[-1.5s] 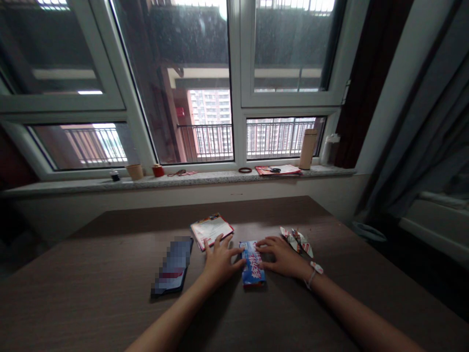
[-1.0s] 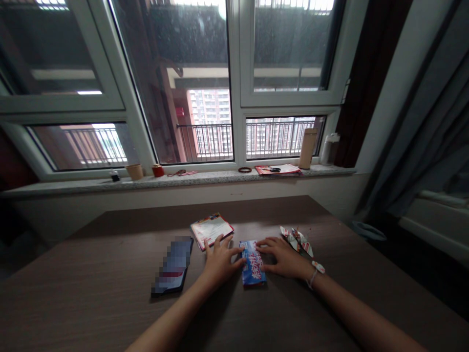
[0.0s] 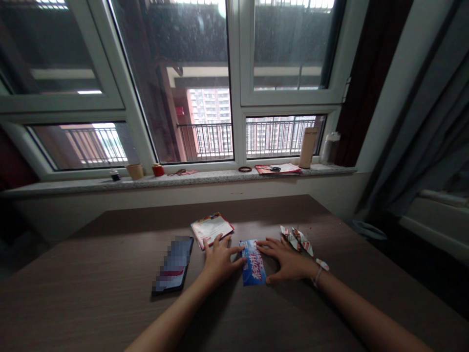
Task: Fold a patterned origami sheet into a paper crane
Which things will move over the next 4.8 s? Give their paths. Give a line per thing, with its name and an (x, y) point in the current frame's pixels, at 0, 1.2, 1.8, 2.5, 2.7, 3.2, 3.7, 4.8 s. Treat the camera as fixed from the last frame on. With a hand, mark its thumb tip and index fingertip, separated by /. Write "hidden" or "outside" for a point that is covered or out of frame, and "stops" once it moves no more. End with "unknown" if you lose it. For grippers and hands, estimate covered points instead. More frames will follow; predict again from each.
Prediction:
left hand: (246, 260)/(243, 249) (253, 271)/(252, 248) stops

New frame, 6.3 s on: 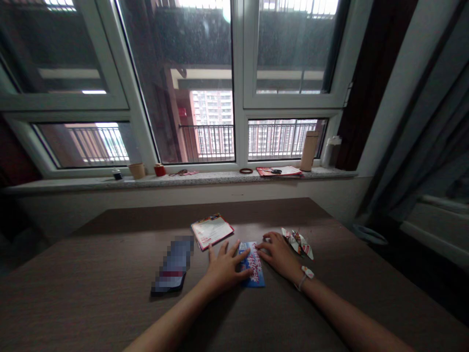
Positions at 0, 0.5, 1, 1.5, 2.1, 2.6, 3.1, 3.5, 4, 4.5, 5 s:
right hand: (259, 251)/(256, 247) (259, 262)/(256, 247) (263, 280)/(257, 247) (265, 294)/(258, 247) (262, 257)/(258, 255) (260, 251)/(257, 245) (261, 250)/(258, 243) (259, 250)/(259, 249) (259, 259)/(259, 249) (263, 277)/(258, 248) (267, 293)/(260, 246)

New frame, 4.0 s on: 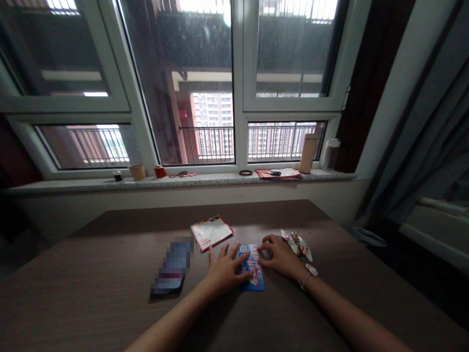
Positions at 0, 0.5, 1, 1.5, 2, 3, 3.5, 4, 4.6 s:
right hand: (259, 261)/(258, 251) (262, 279)/(258, 249) (266, 295)/(259, 248) (259, 269)/(256, 255) (256, 255)/(253, 243) (257, 259)/(256, 252) (262, 285)/(255, 251) (260, 267)/(257, 255) (258, 254)/(254, 244)

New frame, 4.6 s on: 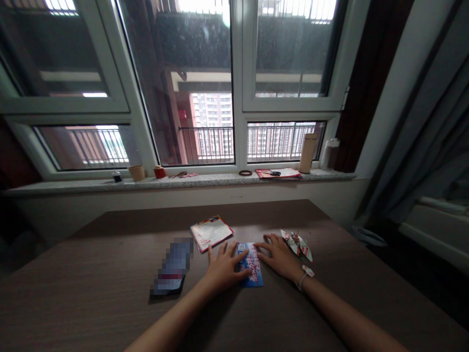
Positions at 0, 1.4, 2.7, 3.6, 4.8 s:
blue patterned origami sheet: (251, 265) (249, 255) stops
right hand: (258, 254)/(254, 245) (259, 260)/(252, 259) (255, 262)/(251, 258) (260, 255)/(252, 250) (259, 270)/(254, 261)

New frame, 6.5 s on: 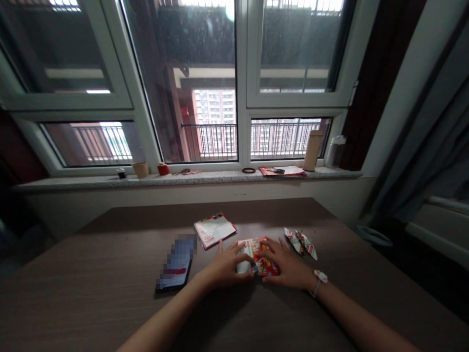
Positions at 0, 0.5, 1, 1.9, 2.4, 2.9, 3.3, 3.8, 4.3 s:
left hand: (252, 279)/(254, 264) (247, 256)/(251, 247) (244, 259)/(250, 252) (248, 259)/(248, 255) (247, 257)/(249, 255) (252, 259)/(253, 251) (256, 264)/(256, 259) stops
right hand: (264, 284)/(256, 256) (266, 254)/(267, 252) (266, 249)/(263, 248) (261, 258)/(257, 250) (261, 257)/(256, 246) (263, 254)/(257, 246) (263, 254)/(258, 249) (268, 253)/(260, 245) (267, 256)/(257, 248)

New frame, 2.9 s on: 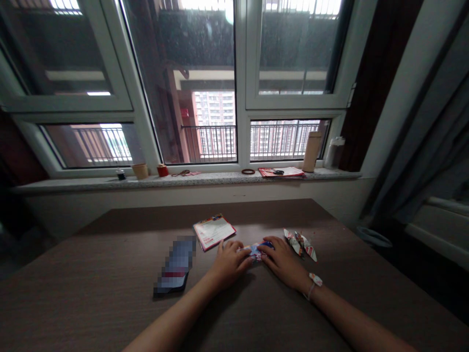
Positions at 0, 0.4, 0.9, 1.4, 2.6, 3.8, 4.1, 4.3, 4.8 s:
left hand: (251, 260)/(253, 252) (255, 266)/(256, 261) (254, 266)/(257, 266) (252, 267)/(258, 262) (249, 264)/(249, 254) stops

